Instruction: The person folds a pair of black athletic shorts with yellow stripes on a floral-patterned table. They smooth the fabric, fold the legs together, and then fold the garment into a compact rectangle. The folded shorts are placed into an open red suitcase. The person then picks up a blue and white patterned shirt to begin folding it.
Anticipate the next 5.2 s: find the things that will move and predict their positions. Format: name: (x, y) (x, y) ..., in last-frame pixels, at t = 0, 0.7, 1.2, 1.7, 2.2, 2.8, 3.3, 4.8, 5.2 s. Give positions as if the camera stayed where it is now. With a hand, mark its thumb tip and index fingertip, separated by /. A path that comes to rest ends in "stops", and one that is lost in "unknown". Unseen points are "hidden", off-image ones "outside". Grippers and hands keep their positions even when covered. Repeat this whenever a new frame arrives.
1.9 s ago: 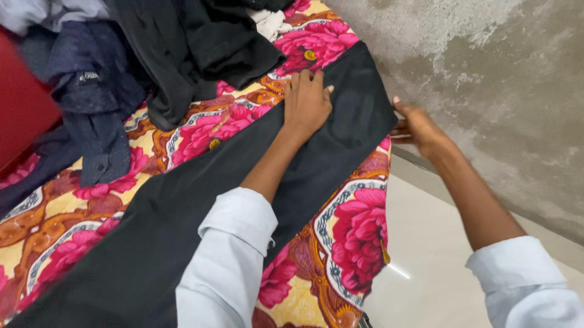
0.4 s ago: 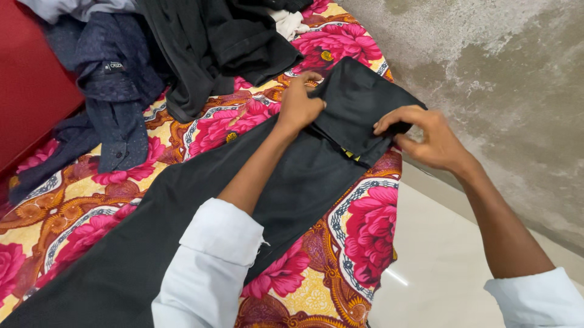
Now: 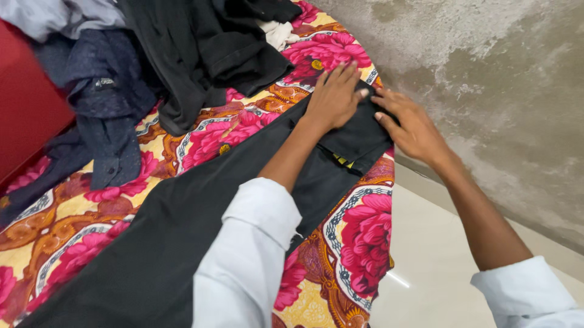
black athletic shorts with yellow stripes: (228, 200) (236, 205) (192, 248) (174, 272) (187, 255) (190, 248) (185, 252) (194, 249) (192, 237)
left hand: (361, 93)/(357, 69) (333, 79)/(329, 61) (247, 120)/(232, 108) (220, 164)/(211, 146) (279, 119)/(274, 109) (278, 105)/(270, 101) (257, 124)/(250, 119) (230, 155)/(239, 136) (296, 112)/(309, 103)
right hand: (381, 113)/(377, 96) (379, 110)/(383, 84) (276, 208)/(252, 203) (240, 271)/(216, 259) (335, 182)/(327, 172) (350, 186)/(347, 179) (323, 214)/(315, 205) (319, 183)/(339, 156) (313, 187)/(323, 149)

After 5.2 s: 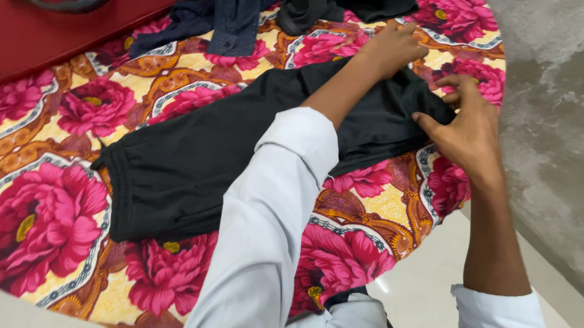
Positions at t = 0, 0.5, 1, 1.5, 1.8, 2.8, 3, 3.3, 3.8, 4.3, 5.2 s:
black athletic shorts with yellow stripes: (269, 137) (221, 150) (189, 145) (190, 150) (185, 169) (201, 158) (207, 159) (212, 156) (211, 155) (196, 164) (221, 147)
left hand: (404, 56)/(422, 49) (215, 39)/(236, 33) (97, 116)/(109, 104) (87, 146)/(98, 128) (166, 234)/(144, 190) (187, 141)/(188, 125) (249, 83)/(245, 72) (263, 69)/(254, 66) (255, 68)/(250, 51) (208, 69)/(194, 62) (138, 107)/(133, 102)
right hand: (416, 118)/(443, 83) (271, 136)/(244, 115) (136, 212)/(93, 199) (221, 196)/(195, 155) (266, 181)/(260, 134) (256, 139)/(252, 116) (259, 156)/(255, 132) (263, 161)/(257, 136) (264, 162)/(257, 137) (263, 163)/(257, 142) (163, 235)/(124, 219)

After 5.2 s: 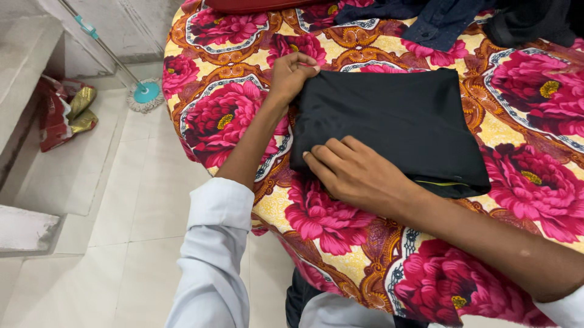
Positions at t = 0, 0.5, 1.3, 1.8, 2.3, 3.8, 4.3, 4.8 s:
black athletic shorts with yellow stripes: (388, 128) (381, 130) (381, 123) (382, 121) (380, 120) outside outside outside
left hand: (317, 68)/(316, 62) (311, 81)/(288, 71) (332, 118)/(301, 78) (349, 123)/(330, 85) (324, 115)/(295, 87) outside outside outside
right hand: (328, 179)/(309, 152) (448, 119)/(448, 109) (450, 116)/(465, 86) (404, 131)/(401, 100) (457, 121)/(466, 106) outside outside outside

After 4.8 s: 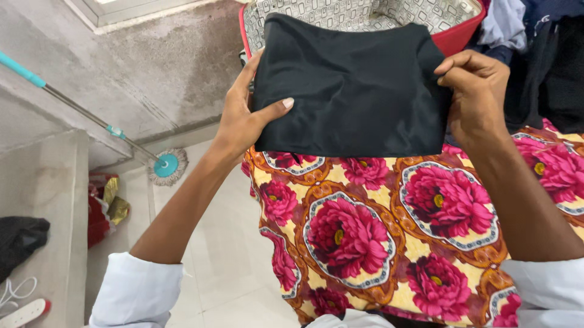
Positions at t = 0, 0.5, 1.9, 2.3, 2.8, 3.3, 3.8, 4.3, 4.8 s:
black athletic shorts with yellow stripes: (351, 89) (359, 1) outside (318, 53) (313, 74) (323, 83) (311, 64) (323, 50) (323, 50)
left hand: (292, 105)/(268, 49) (299, 14)/outside (347, 20)/outside (306, 77)/(299, 59) (305, 96)/(314, 83) (302, 112)/(310, 99) (329, 87)/(337, 65) (414, 96)/(436, 61) (482, 167)/(513, 144)
right hand: (444, 79)/(441, 71) outside unknown

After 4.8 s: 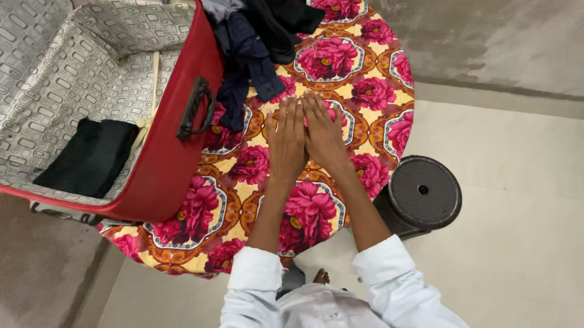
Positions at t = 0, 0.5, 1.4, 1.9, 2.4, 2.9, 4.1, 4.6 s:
navy and white patterned shirt: hidden outside outside outside outside outside (312, 73) (297, 103)
left hand: (301, 128)/(299, 101) (315, 119)/(306, 94) (320, 89)/(306, 71) (338, 91)/(323, 72) (304, 42)/(288, 25) (288, 39)/(271, 31) (303, 90)/(294, 91) (293, 122)/(274, 122)
right hand: (305, 127)/(304, 97) (317, 119)/(311, 92) (321, 92)/(305, 72) (335, 87)/(326, 72) (299, 23)/(287, 1) outside (344, 76)/(339, 64) (343, 85)/(328, 69)

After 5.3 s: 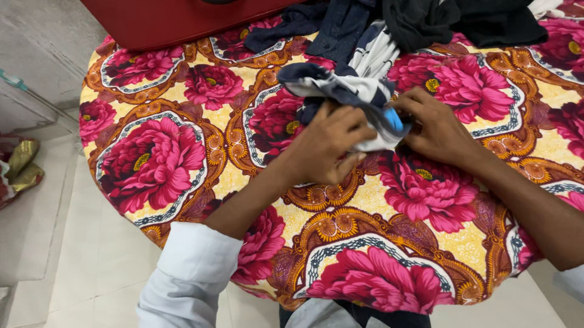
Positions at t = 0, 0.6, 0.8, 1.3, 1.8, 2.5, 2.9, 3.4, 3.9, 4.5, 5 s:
navy and white patterned shirt: (351, 98) (341, 115) (351, 125) (363, 139) (324, 104) (324, 126) (321, 128) (327, 126) (309, 111) (326, 101) (317, 98)
left hand: (356, 156)/(368, 133) (330, 138)/(340, 125) (335, 156)/(347, 161) (365, 123)/(359, 95) (278, 72)/(266, 58) (253, 84)/(245, 75) (227, 83)/(206, 70) (233, 82)/(233, 64) (221, 76)/(205, 51) (294, 137)/(296, 101) (270, 116)/(293, 88)
right hand: (397, 134)/(392, 106) (393, 155)/(389, 132) (394, 123)/(398, 88) (381, 143)/(384, 107) (380, 162)/(371, 148) (397, 153)/(390, 143) (407, 156)/(389, 154) (416, 147)/(383, 134) (408, 153)/(398, 136) (456, 83)/(453, 58) (417, 110)/(430, 104)

